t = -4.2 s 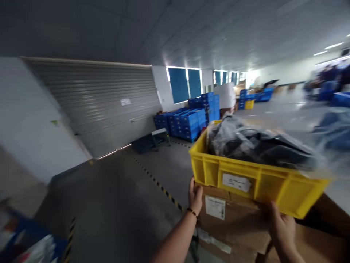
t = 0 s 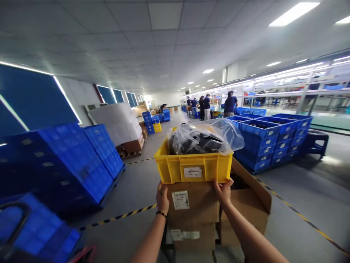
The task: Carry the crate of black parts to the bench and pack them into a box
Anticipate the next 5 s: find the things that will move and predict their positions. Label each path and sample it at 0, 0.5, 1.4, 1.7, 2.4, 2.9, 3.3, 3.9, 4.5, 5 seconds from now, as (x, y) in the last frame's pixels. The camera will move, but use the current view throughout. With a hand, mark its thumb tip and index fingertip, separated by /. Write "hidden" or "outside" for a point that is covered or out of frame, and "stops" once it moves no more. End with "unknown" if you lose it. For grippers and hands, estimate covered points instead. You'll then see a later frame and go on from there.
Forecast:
yellow crate of bagged black parts: (194, 157) (194, 157) (191, 158) (193, 155) (191, 156) (192, 160) (190, 159) (188, 160) (188, 163) (193, 158)
cardboard box with square white label: (191, 203) (194, 201) (193, 203) (197, 200) (189, 198) (189, 209) (188, 203) (181, 202) (188, 211) (193, 201)
cardboard box with long torn label: (192, 238) (197, 229) (194, 235) (203, 230) (191, 228) (188, 243) (187, 232) (175, 231) (191, 247) (195, 233)
open cardboard box: (245, 205) (247, 201) (248, 205) (254, 201) (245, 202) (251, 223) (243, 209) (228, 212) (246, 215) (240, 202)
metal-frame cart: (214, 254) hidden hidden hidden hidden outside (222, 257) (219, 258) (229, 248) (238, 240)
right hand: (216, 179)/(225, 179) (217, 177)/(225, 176) (216, 178)/(224, 178) (221, 175)/(228, 176) (216, 177)/(224, 178) (217, 188)/(227, 189) (214, 182)/(223, 184) (207, 183)/(217, 185) (211, 186)/(220, 186) (215, 177)/(223, 176)

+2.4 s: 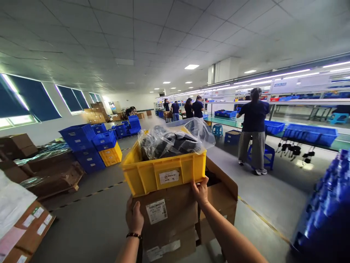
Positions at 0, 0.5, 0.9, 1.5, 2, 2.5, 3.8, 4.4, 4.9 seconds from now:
yellow crate of bagged black parts: (167, 162) (168, 167) (166, 166) (163, 168) (164, 171) (169, 164) (168, 163) (170, 162) (170, 165)
cardboard box with square white label: (167, 210) (167, 224) (166, 217) (158, 218) (167, 227) (172, 213) (174, 210) (175, 217) (171, 215)
cardboard box with long torn label: (171, 246) outside (167, 253) (152, 259) outside (175, 250) (179, 244) (180, 262) (174, 257)
open cardboard box: (220, 199) (227, 218) (219, 207) (207, 214) (222, 212) (216, 200) (216, 193) (224, 203) (219, 202)
metal-frame cart: hidden outside outside outside (211, 252) (217, 240) (219, 230) (231, 253) hidden
right hand: (193, 180)/(200, 179) (195, 191)/(204, 190) (191, 186)/(200, 185) (185, 189)/(195, 188) (190, 191)/(198, 188) (192, 180)/(199, 178) (192, 178)/(198, 176) (196, 182)/(203, 179) (192, 183)/(200, 181)

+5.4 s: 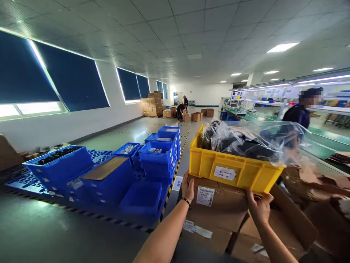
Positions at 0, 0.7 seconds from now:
cardboard box with long torn label: (207, 237) (221, 223)
open cardboard box: (279, 230) (292, 221)

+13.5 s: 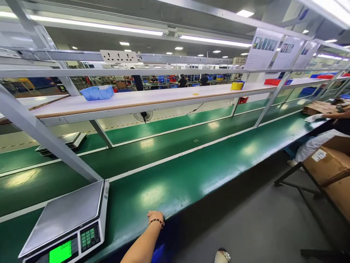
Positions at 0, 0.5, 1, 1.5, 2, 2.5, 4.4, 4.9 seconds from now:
white glove: hidden hidden hidden (213, 183) (209, 177) (223, 163) (217, 155) (215, 148)
white glove: hidden hidden hidden (214, 176) (212, 165) (219, 152) stops
left hand: (160, 228)/(159, 218) (160, 228)/(159, 216) (151, 245)/(145, 227) (172, 221)/(169, 223) (212, 179)/(212, 179) (217, 164)/(220, 163) (221, 156)/(224, 156) unknown

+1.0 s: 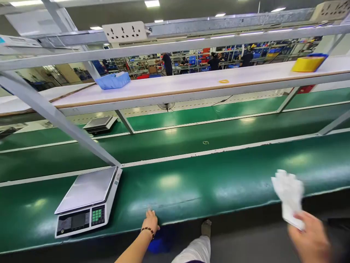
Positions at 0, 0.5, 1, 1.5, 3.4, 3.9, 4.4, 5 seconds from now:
white glove: hidden (231, 192) (226, 186) (249, 178) (243, 165) (241, 157) hidden hidden
white glove: hidden (232, 189) (232, 177) (245, 167) (245, 167) (245, 167) (245, 167) (228, 181)
left hand: (156, 230)/(153, 211) (176, 218)/(174, 217) (229, 190)/(229, 189) (239, 176)/(244, 176) (248, 166)/(252, 167) unknown

